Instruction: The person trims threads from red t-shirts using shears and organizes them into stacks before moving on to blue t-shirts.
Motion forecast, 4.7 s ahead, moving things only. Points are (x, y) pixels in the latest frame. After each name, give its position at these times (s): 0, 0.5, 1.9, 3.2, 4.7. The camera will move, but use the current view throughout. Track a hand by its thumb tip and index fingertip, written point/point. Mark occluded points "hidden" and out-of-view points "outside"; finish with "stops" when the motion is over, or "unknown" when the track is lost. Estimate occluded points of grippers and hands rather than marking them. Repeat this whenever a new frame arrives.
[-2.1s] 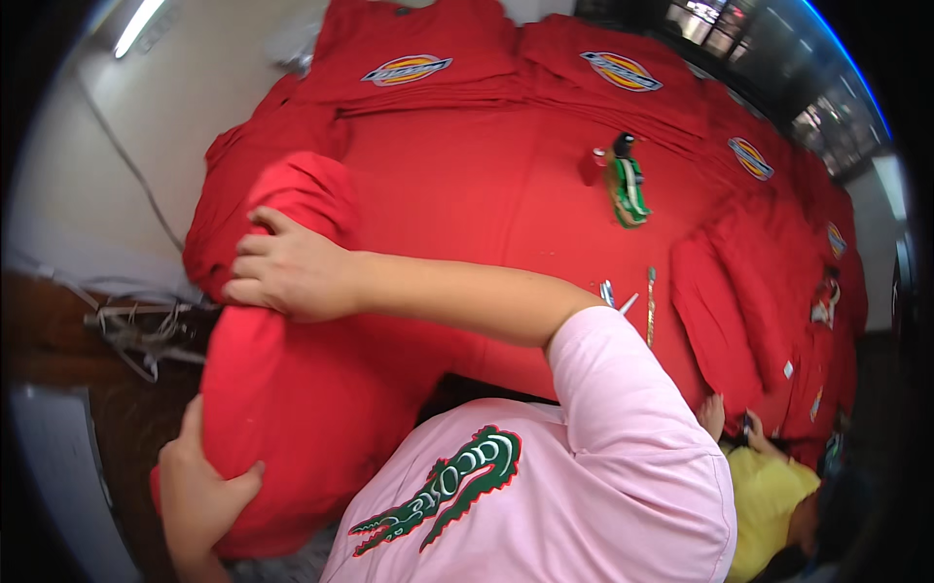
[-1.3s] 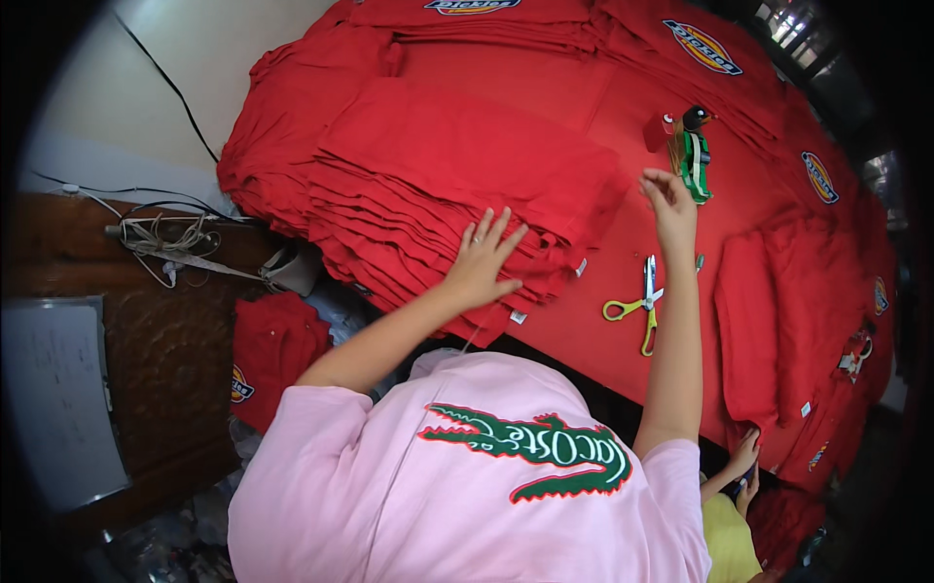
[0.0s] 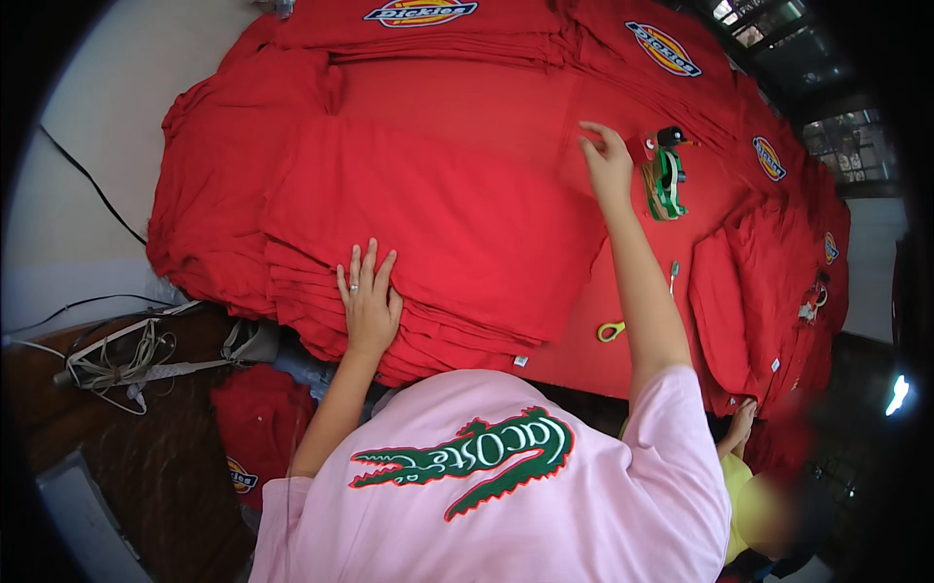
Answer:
yellow-handled scissors: (616, 329) hidden (620, 343) (550, 317) (553, 324)
red t-shirt: (435, 226) (435, 226) (449, 227) (440, 203) (439, 206)
left hand: (391, 291)/(392, 254) (393, 301)/(396, 264) (491, 313)/(492, 313) (522, 300)/(499, 248) (510, 298)/(487, 254)
right hand: (580, 140)/(584, 126) (516, 106)/(513, 104) (617, 358)/(613, 360) (554, 339)/(571, 324) (553, 346)/(572, 330)

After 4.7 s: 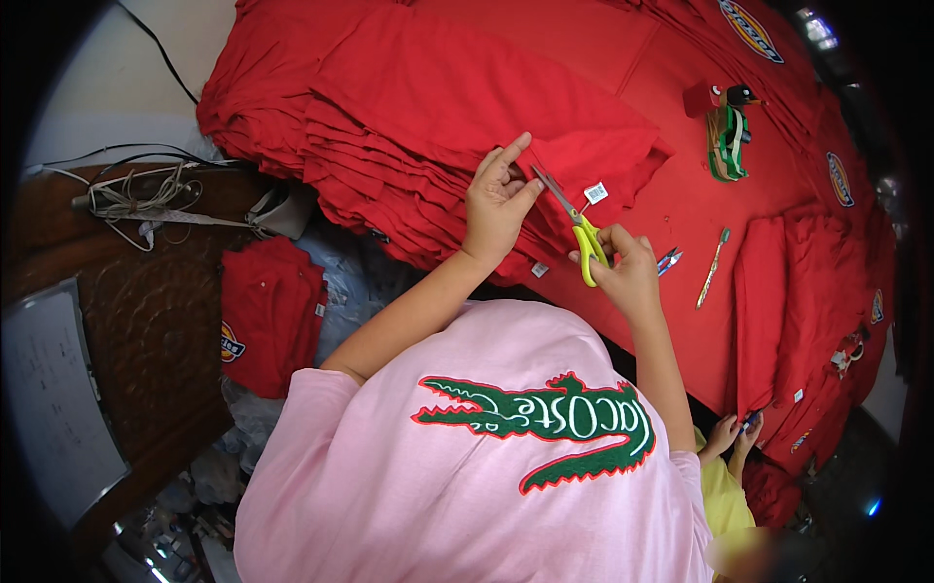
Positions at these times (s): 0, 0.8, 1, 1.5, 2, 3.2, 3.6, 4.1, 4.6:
yellow-handled scissors: (578, 219) (567, 210) (561, 205) (556, 198) (548, 193) (519, 172) (513, 169) (499, 163) (501, 166)
red t-shirt: (489, 95) (482, 96) (481, 97) (476, 93) (474, 93) (465, 90) (462, 89) stops
left hand: (540, 190)/(523, 136) (532, 193)/(505, 130) (532, 197)/(503, 131) (513, 177)/(484, 123) (513, 183)/(484, 125) (481, 161)/(445, 114) (478, 164)/(441, 113) (466, 158)/(427, 109) (455, 151)/(419, 109)
right hand: (576, 259)/(601, 248) (568, 245)/(591, 233) (567, 242)/(588, 229) (557, 235)/(581, 220) (552, 230)/(577, 220) (527, 209)/(553, 196) (523, 206)/(547, 193) (507, 197)/(531, 181) (507, 201)/(528, 191)

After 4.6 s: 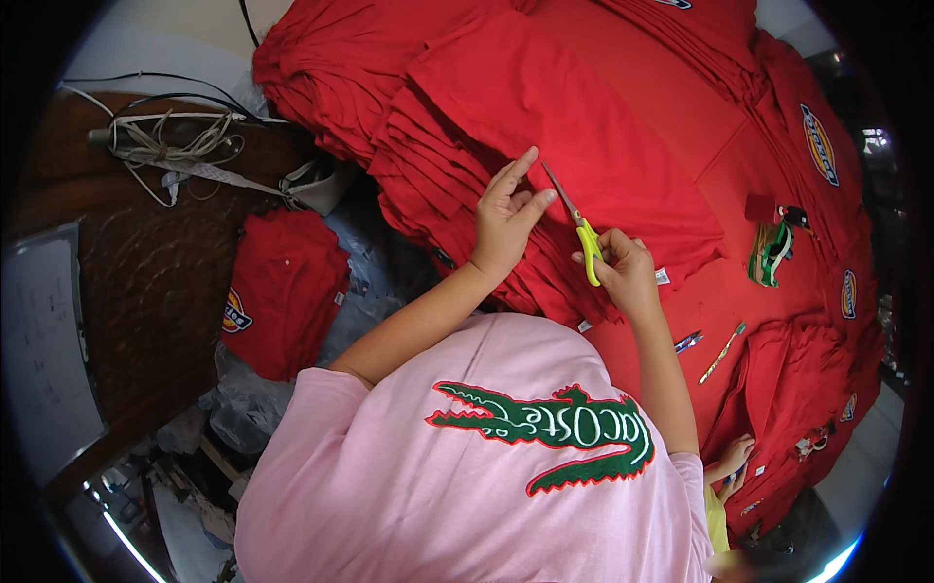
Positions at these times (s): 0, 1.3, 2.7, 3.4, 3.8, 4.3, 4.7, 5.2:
yellow-handled scissors: (581, 223) (595, 155) (497, 124) (497, 118) (495, 118) (495, 118) (501, 112) (503, 103)
red t-shirt: (569, 134) (560, 137) (551, 105) (544, 100) (547, 100) (544, 99) (543, 95) (541, 92)
left hand: (547, 199)/(524, 144) (480, 151)/(469, 132) (465, 112)/(443, 70) (463, 108)/(436, 66) (454, 98)/(429, 64) (455, 94)/(431, 62) (453, 87)/(435, 63) (441, 77)/(437, 68)
right hand: (578, 260)/(598, 255) (582, 186)/(586, 186) (500, 157)/(524, 151) (504, 149)/(527, 141) (499, 147)/(522, 143) (499, 151)/(521, 147) (504, 142)/(532, 137) (519, 131)/(533, 119)

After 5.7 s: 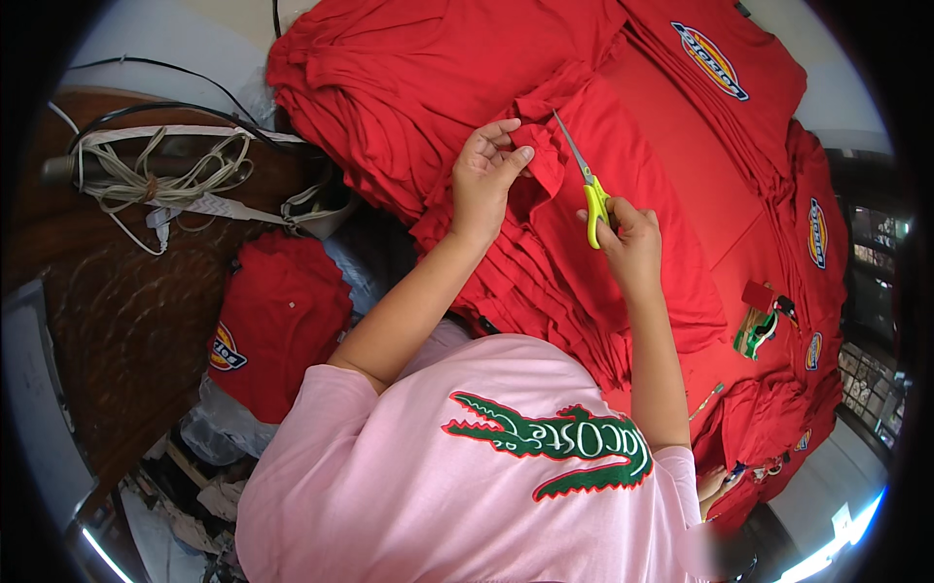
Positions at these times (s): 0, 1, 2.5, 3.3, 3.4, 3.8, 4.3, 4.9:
yellow-handled scissors: (590, 181) (581, 195) (634, 349) (723, 386) (688, 385) (677, 377) stops
red t-shirt: (620, 189) (622, 189) (606, 217) (691, 210) stops
left hand: (527, 149)/(516, 128) (509, 145)/(493, 121) (494, 114)/(473, 90) (628, 224)/(628, 224) (598, 303)/(601, 301) (602, 369)/(608, 352) (627, 369)/(634, 349) (631, 366)/(653, 333)
right hand: (585, 219)/(604, 218) (581, 230)/(600, 225) (631, 364)/(650, 349) (698, 374)/(701, 369) (664, 386)/(665, 382) (651, 381)/(644, 379) (654, 393)/(656, 397) (745, 356)/(753, 352)

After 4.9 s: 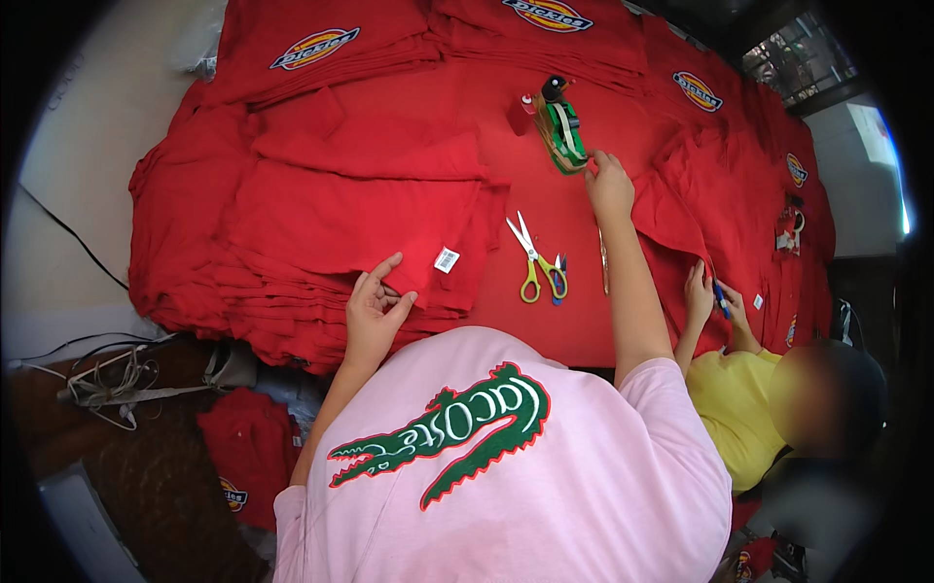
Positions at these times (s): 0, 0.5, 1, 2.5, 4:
red t-shirt: (358, 226) (355, 228) (357, 225) (366, 176) (355, 222)
small piece of tape: hidden hidden (583, 168) (566, 178) (442, 269)
left hand: (411, 296)/(395, 257) (414, 291)/(400, 252) (417, 272)/(408, 245) (548, 136)/(562, 132) (425, 273)/(431, 276)
right hand: (583, 168)/(588, 156) (581, 161)/(581, 162) (590, 165)/(584, 165) (571, 173)/(588, 173) (438, 263)/(452, 255)

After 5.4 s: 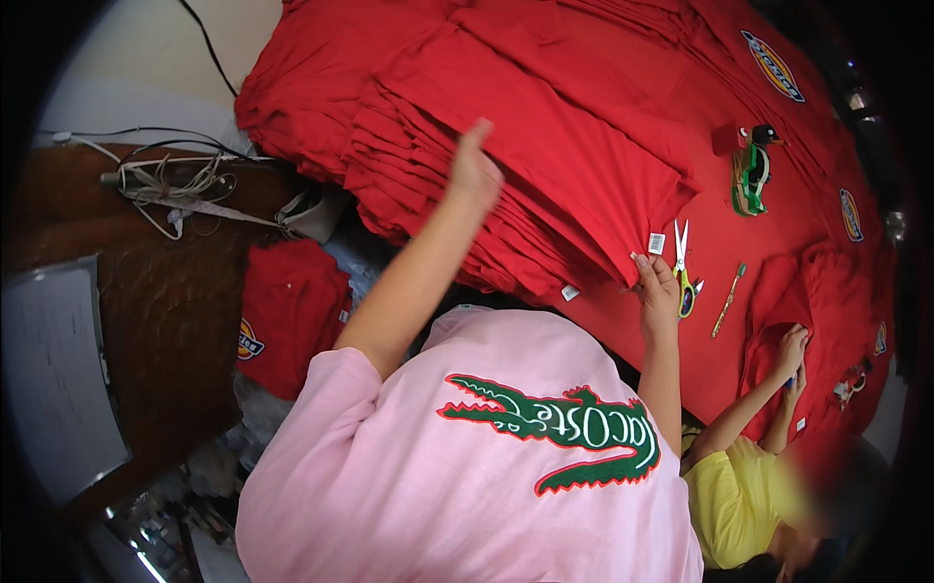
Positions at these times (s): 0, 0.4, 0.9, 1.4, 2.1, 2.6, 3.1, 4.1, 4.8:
yellow-handled scissors: (680, 270) (680, 270) (680, 270) (678, 263) (646, 252) (612, 233) (611, 234) (624, 239) (614, 210)
red t-shirt: (540, 146) (556, 88) (588, 86) stops
small piece of tape: (635, 257) (652, 232) (673, 198) (693, 163) (693, 163) (693, 163) (693, 163) hidden hidden
left hand: (486, 120)/(500, 113) outside (495, 197)/(507, 190) (566, 216)/(565, 211) (568, 179)/(569, 153) (584, 204)/(579, 153) (585, 207)/(577, 154) (595, 244)/(589, 200) (551, 206)/(539, 176)
right hand: (640, 255)/(631, 257) (719, 183)/(698, 167) (674, 307)/(689, 304) (665, 293)/(683, 295) (647, 285)/(639, 281) (605, 271)/(624, 261) (605, 271)/(621, 264) (614, 269)/(626, 270) (611, 246)/(615, 242)

